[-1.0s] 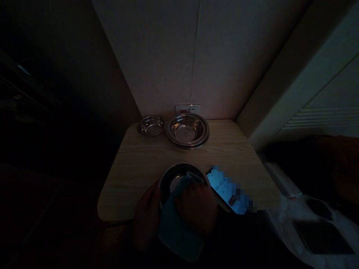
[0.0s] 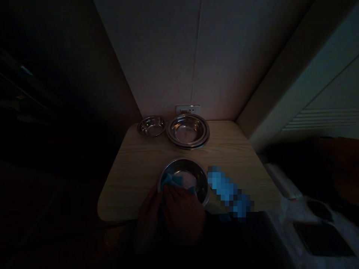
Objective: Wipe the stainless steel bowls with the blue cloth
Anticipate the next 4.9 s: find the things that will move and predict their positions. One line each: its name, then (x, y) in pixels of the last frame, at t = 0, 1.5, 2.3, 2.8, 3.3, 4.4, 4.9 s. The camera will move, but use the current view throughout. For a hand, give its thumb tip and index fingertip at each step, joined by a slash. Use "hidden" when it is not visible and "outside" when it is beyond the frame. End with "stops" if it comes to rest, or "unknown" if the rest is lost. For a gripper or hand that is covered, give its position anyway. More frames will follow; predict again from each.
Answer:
stainless steel bowl: (183, 183) (181, 189) (178, 189) (182, 190) (179, 188) stops
blue cloth: (176, 191) (182, 198) (179, 200) (183, 200) (180, 199) (183, 199) (184, 199)
right hand: (164, 202)/(163, 187) (166, 217)/(167, 206) (163, 221)/(166, 206) (166, 222)/(169, 206) (163, 220)/(167, 209) (168, 221)/(171, 215) (171, 225)/(172, 214)

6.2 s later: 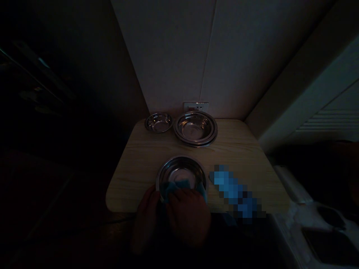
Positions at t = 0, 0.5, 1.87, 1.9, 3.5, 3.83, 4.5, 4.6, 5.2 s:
stainless steel bowl: (182, 182) hidden (185, 181) (185, 181) (190, 183) (190, 187) (190, 188) (189, 188) (187, 183)
blue cloth: (182, 191) (183, 191) (179, 199) (178, 201) (202, 207) (215, 207) (200, 206) (197, 205) (211, 185)
right hand: (167, 203)/(168, 203) (168, 201)/(171, 205) (170, 197)/(172, 200) (170, 196)/(172, 199) (211, 218)/(199, 205) (224, 198)/(217, 180) unknown

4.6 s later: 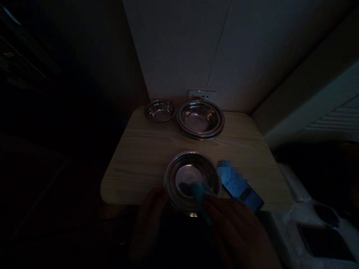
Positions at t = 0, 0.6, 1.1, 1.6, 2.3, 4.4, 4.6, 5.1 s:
stainless steel bowl: (192, 183) (190, 178) (191, 172) (185, 169) (178, 170) hidden hidden (181, 169)
blue cloth: (203, 203) (218, 182) (191, 208) (198, 185) (212, 163) (184, 179) (182, 178) (188, 183)
left hand: (168, 190)/(171, 191) (167, 193)/(165, 195) (171, 195)/(169, 195) (170, 191)/(168, 191) (162, 184)/(160, 185) unknown
right hand: (216, 225)/(203, 206) (214, 199)/(209, 187) (189, 192)/(181, 189) (195, 175)/(191, 169) (198, 172)/(193, 163) (168, 192)/(160, 182) (167, 189)/(162, 183) (170, 193)/(167, 192)

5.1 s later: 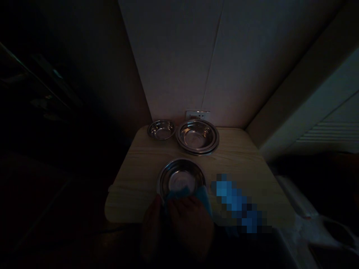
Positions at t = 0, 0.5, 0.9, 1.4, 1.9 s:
stainless steel bowl: (181, 185) (182, 187) (182, 189) stops
blue cloth: (187, 199) (188, 199) (186, 198) (186, 201) (188, 221)
right hand: (170, 209)/(167, 209) (171, 212)/(171, 210) (168, 210)/(170, 210) (172, 218)/(174, 215) (171, 197)/(173, 191)

